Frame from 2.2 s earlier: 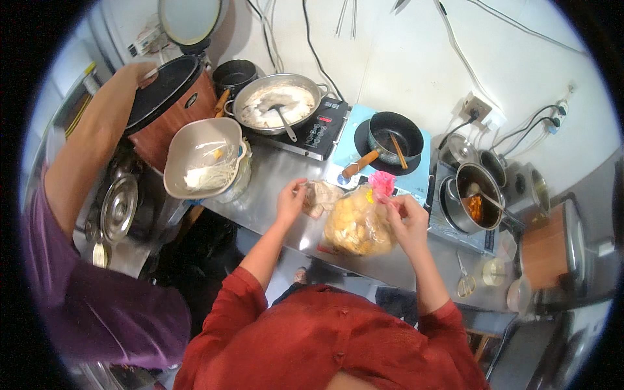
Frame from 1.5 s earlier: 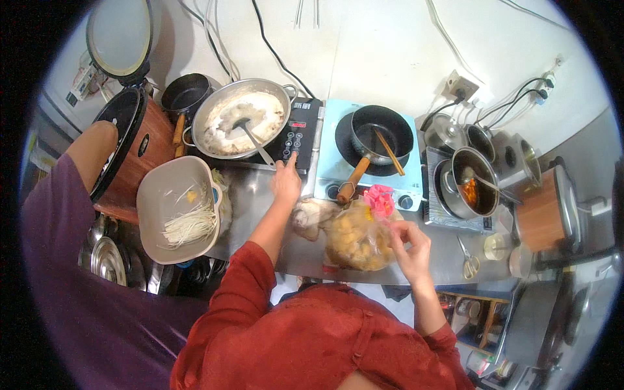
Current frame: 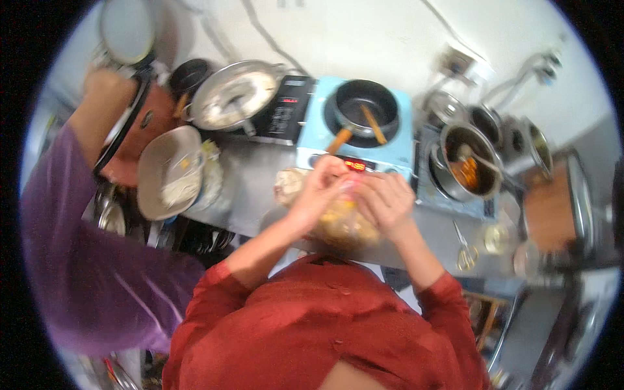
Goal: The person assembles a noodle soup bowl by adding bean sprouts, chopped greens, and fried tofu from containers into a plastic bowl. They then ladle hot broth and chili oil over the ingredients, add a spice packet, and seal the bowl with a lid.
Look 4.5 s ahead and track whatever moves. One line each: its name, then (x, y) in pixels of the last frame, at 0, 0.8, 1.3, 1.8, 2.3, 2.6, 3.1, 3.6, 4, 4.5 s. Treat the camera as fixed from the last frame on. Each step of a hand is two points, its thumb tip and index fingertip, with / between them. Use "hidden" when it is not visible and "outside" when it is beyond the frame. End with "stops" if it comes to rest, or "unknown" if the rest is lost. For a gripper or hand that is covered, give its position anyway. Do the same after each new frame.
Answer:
clear plastic bag of fried tofu with pink top: (346, 216) (359, 223) (360, 220) (337, 215) (356, 215) (354, 216) (359, 205) (361, 223) (352, 225) (348, 217)
handful of fried tofu puffs: hidden hidden hidden hidden hidden hidden hidden (372, 215) (374, 182) (216, 138)
left hand: (348, 180)/(346, 174) (349, 218)/(351, 192) (317, 217)/(323, 202) (344, 237)/(349, 231) (189, 152)/(186, 149) (183, 176)/(178, 167) (343, 248)/(368, 222) (327, 231)/(330, 209) (312, 223)/(310, 206) (314, 225)/(316, 201)
right hand: (359, 192)/(358, 184) (471, 143)/(453, 127) (403, 202)/(404, 194) (375, 229)/(364, 221) (362, 216)/(357, 207) (350, 213)/(344, 204) (338, 219)/(329, 209) (372, 225)/(361, 204) (370, 203)/(349, 168) (201, 148)/(194, 141)

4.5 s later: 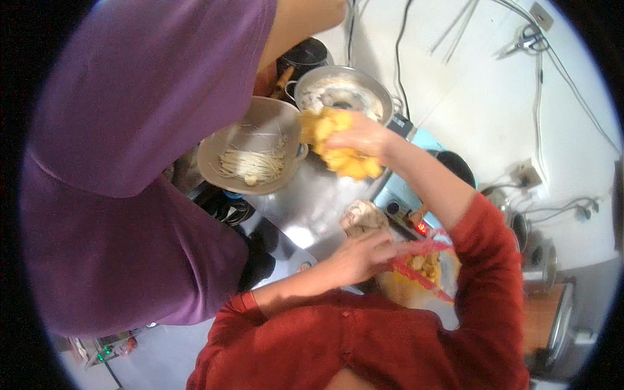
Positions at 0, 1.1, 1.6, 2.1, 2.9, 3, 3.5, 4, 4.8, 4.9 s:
clear plastic bag of fried tofu with pink top: (417, 275) hidden (427, 287) (425, 274) (402, 270) (404, 275) (405, 288) (414, 294) (413, 289) (417, 282)
handful of fried tofu puffs: (337, 143) (275, 163) (263, 140) stops
left hand: (382, 269)/(397, 250) (379, 271)/(382, 268) (396, 268)/(406, 261) (378, 291)/(390, 242) (402, 295)/(413, 262) (410, 289)/(416, 259) (414, 278)/(421, 258) (416, 275)/(425, 260) (415, 280)/(427, 268) (420, 281)/(427, 267)
right hand: (326, 148)/(315, 133) (256, 122)/(258, 112) (427, 263)/(413, 244) (471, 298)/(476, 268) (410, 267)/(418, 256) (409, 270)/(417, 254) (423, 279)/(421, 263) (437, 281)/(431, 283) (358, 337)/(357, 335) (379, 303)/(386, 304)

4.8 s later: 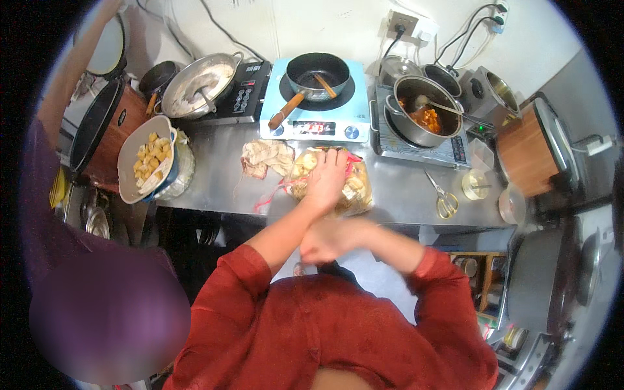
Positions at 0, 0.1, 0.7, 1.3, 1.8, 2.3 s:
clear plastic bag of fried tofu with pink top: (333, 182) (332, 174) (334, 199) (351, 186) (332, 172) (333, 183)
left hand: (340, 176)/(342, 157) (345, 173)/(343, 157) (328, 177)/(322, 160) (347, 155)/(343, 143) (368, 190)/(370, 180) (346, 153)/(345, 141)
right hand: (302, 256)/(304, 257) (295, 211)/(306, 209) (326, 143)/(325, 150) (306, 201)/(306, 193) (340, 192)/(342, 186) (360, 139)/(357, 148)

